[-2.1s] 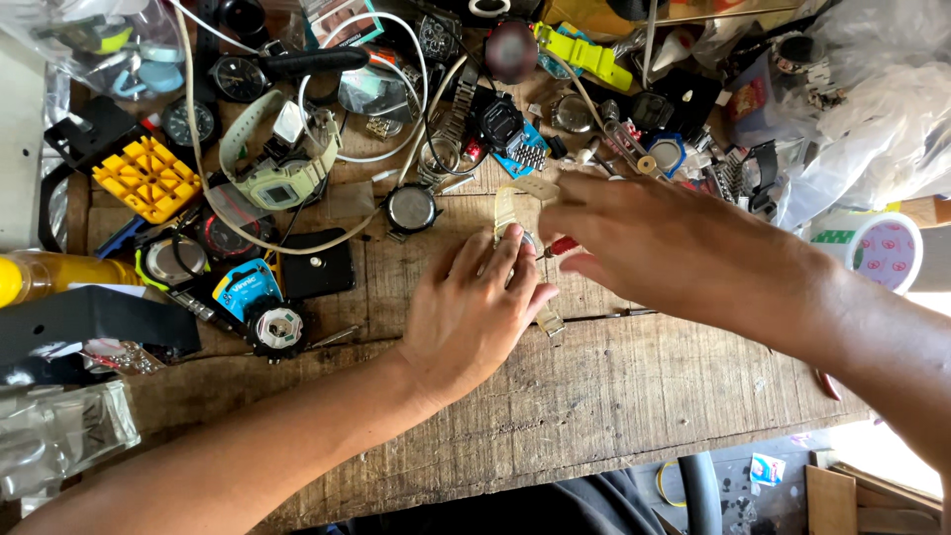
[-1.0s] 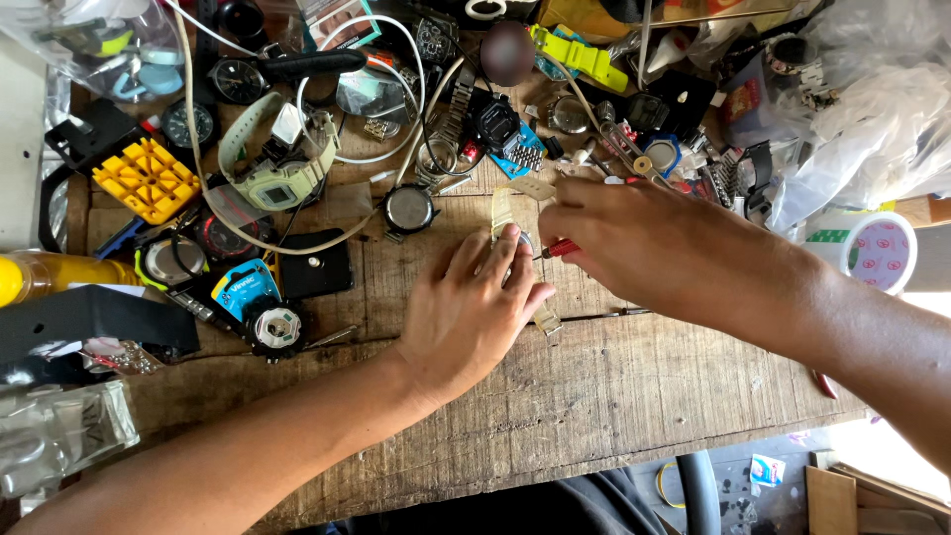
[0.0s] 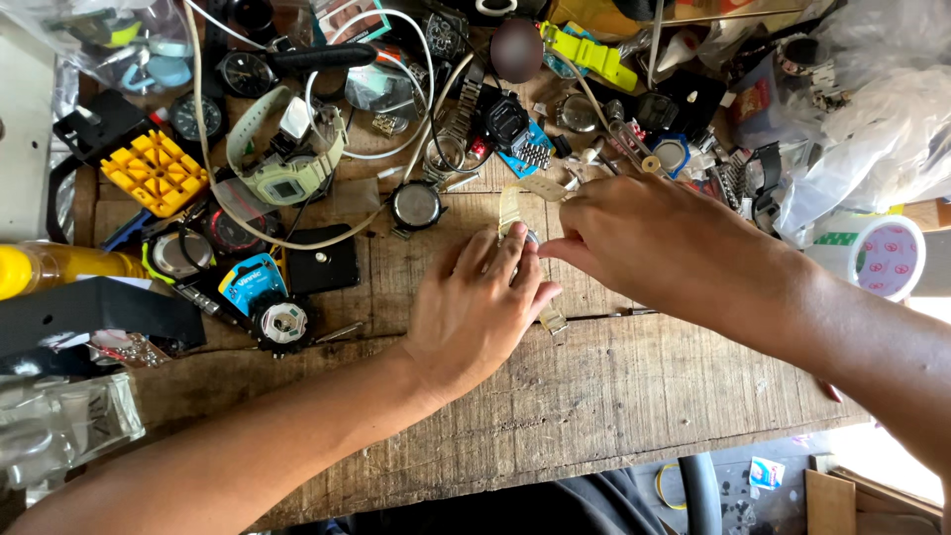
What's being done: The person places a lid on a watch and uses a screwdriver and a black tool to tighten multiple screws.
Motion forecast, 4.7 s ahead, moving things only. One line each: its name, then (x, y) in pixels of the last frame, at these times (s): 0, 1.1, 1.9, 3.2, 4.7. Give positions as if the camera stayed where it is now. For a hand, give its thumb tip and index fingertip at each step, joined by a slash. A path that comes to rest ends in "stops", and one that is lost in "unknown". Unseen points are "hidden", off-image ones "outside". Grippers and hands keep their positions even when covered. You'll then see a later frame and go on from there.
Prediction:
red precision screwdriver: hidden (574, 243) (569, 248) (619, 238) (652, 194)
left hand: (555, 285)/(532, 245) (559, 285)/(532, 243) (557, 285)/(533, 243) (558, 282)/(532, 243) (578, 280)/(563, 240)
right hand: (545, 259)/(594, 247) (548, 266)/(592, 260) (550, 265)/(579, 249) (590, 257)/(586, 258) (630, 184)/(633, 162)

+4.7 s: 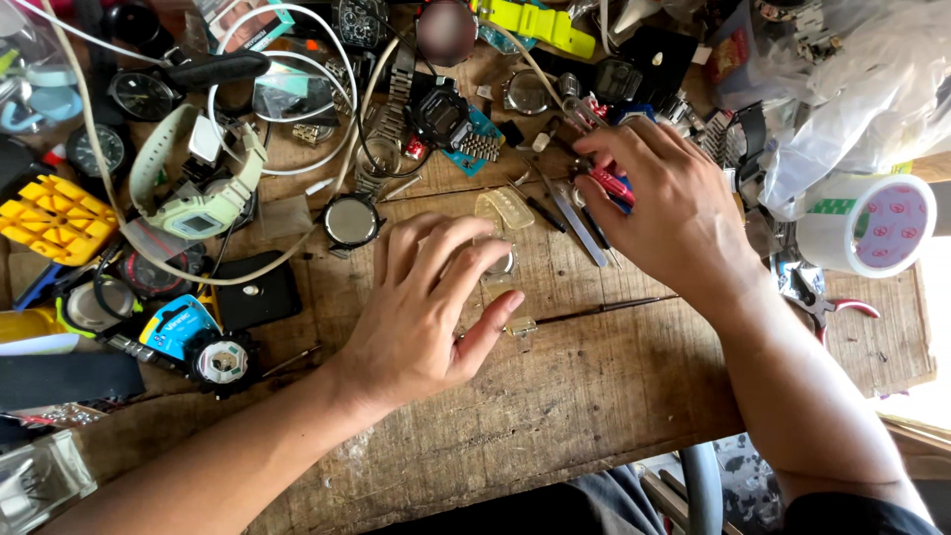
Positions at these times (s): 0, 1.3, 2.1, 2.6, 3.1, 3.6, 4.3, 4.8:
small black screwdriver: (545, 214) (563, 210) (535, 241) (538, 250) (529, 266) hidden hidden (528, 275)
left hand: (519, 300)/(501, 255) (526, 312)/(491, 255) (527, 313)/(494, 260) (528, 312)/(495, 257) (523, 313)/(494, 263) (518, 314)/(490, 270) stops
right hand: (582, 176)/(582, 152) (549, 214)/(556, 200) (524, 258)/(514, 236) (524, 264)/(524, 246) (511, 282)/(529, 267) (538, 276)/(546, 282) (543, 264)/(547, 270) (514, 279)/(560, 289)

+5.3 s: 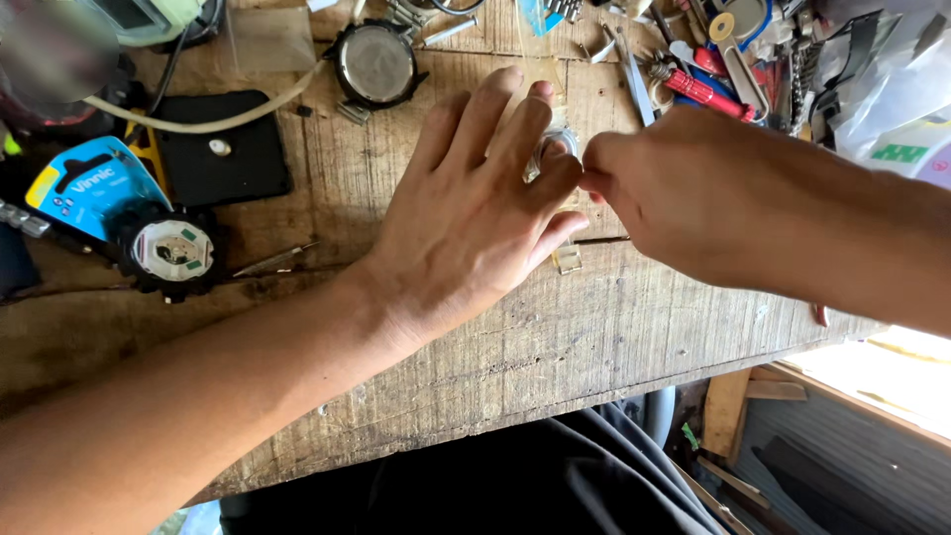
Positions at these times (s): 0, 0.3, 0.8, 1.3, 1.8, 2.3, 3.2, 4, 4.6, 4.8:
small black screwdriver: (606, 167) (604, 169) (630, 132) (665, 81) (634, 104) (632, 106) (585, 116) (578, 117) (575, 120) (599, 100)
left hand: (578, 221)/(559, 159) (584, 221)/(546, 151) (581, 221)/(550, 160) (585, 215)/(554, 146) (588, 221)/(552, 136) stops
right hand: (625, 177)/(633, 218) (625, 191)/(636, 158) (591, 169)/(636, 179) (674, 101)/(645, 89) (623, 108)/(622, 96) (622, 112)/(617, 97) (641, 113)/(624, 104) (582, 96)/(678, 138) (684, 87)/(663, 134) (577, 138)/(670, 142)

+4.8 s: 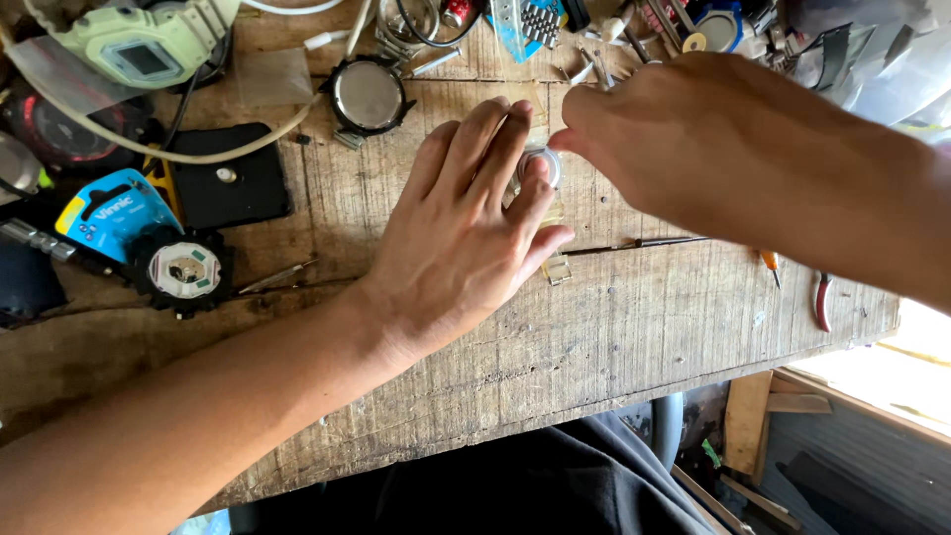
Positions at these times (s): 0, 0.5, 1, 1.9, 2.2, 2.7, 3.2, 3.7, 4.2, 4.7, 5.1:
translucent watch with steel back: (538, 169) (538, 169) (538, 169) (529, 206) (513, 209) (530, 189) stops
small black screwdriver: (575, 121) (640, 57) (696, 61) (659, 240) (678, 235) (681, 119) (602, 143) (596, 146) stops
left hand: (573, 234)/(539, 157) (574, 226)/(537, 156) (586, 209)/(589, 149) (584, 195)/(597, 185) (577, 206)/(556, 164) (598, 256)/(568, 153) (595, 245)/(550, 178) (592, 248)/(547, 178) (592, 248)/(550, 172) (592, 251)/(545, 177) (592, 249)/(546, 179)
right hand: (558, 157)/(643, 158) (620, 95)/(595, 100) (687, 79)/(679, 36) (625, 301)/(602, 261) (662, 271)/(618, 242) (672, 140)/(635, 90) (614, 150)/(609, 107) (603, 153)/(604, 116) (599, 152)/(603, 123) (596, 152)/(598, 123) (595, 151)/(596, 123)

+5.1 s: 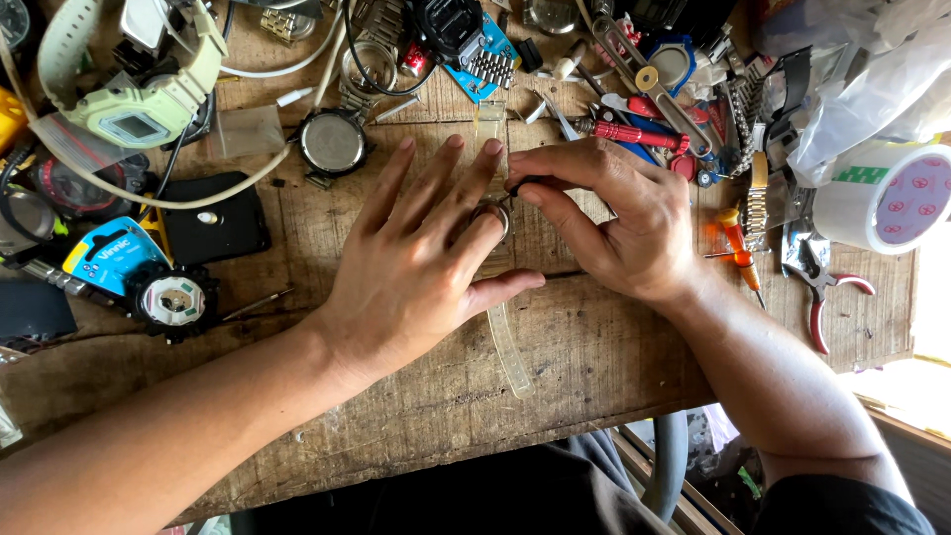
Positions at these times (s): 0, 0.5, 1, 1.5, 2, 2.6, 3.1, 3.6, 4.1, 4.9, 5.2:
small black screwdriver: (522, 186) (522, 190) (535, 182) (539, 174) (548, 217) (541, 225) (539, 228) (536, 227) (540, 234) (564, 164) hidden
left hand: (544, 277)/(493, 212) (542, 277)/(498, 204) (542, 274)/(500, 199) (541, 278)/(493, 210) (540, 276)/(492, 209) (540, 276)/(488, 212) (540, 276)/(488, 215) (539, 277)/(486, 215) (536, 278)/(481, 216) (545, 273)/(505, 191) (532, 247)/(515, 185)
right hand: (527, 188)/(522, 163) (530, 190)/(521, 159) (512, 200)/(535, 172) (509, 191)/(559, 183) (544, 225)/(537, 198) (532, 236)/(522, 215) (530, 240)/(520, 212) (527, 241)/(518, 210) (514, 257)/(524, 222) (555, 174)/(550, 140) (559, 216)/(538, 159)

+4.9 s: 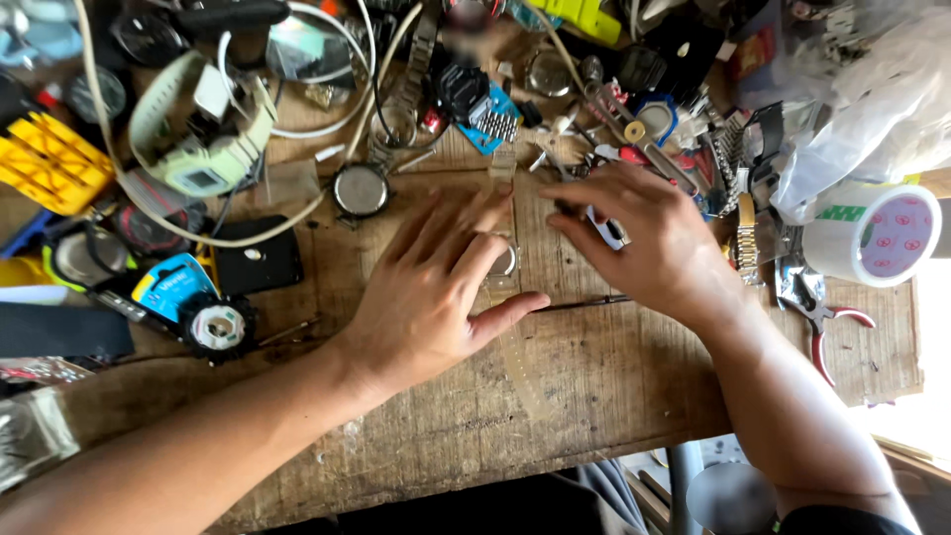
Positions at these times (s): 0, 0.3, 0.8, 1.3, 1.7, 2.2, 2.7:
translucent watch with steel back: (501, 260) (497, 251) (553, 209) (546, 233) (739, 78) outside outside
left hand: (547, 304)/(510, 233) (533, 280)/(518, 227) (536, 285)/(524, 216) (534, 271)/(529, 216) (534, 264)/(540, 187) (530, 271)/(530, 224) (465, 231)/(461, 206)
right hand: (554, 217)/(549, 189) (560, 254)/(537, 205) (613, 193)/(580, 186) (599, 205)/(573, 221) (721, 126)/(719, 104) (813, 106)/outside (620, 180)/(599, 169)

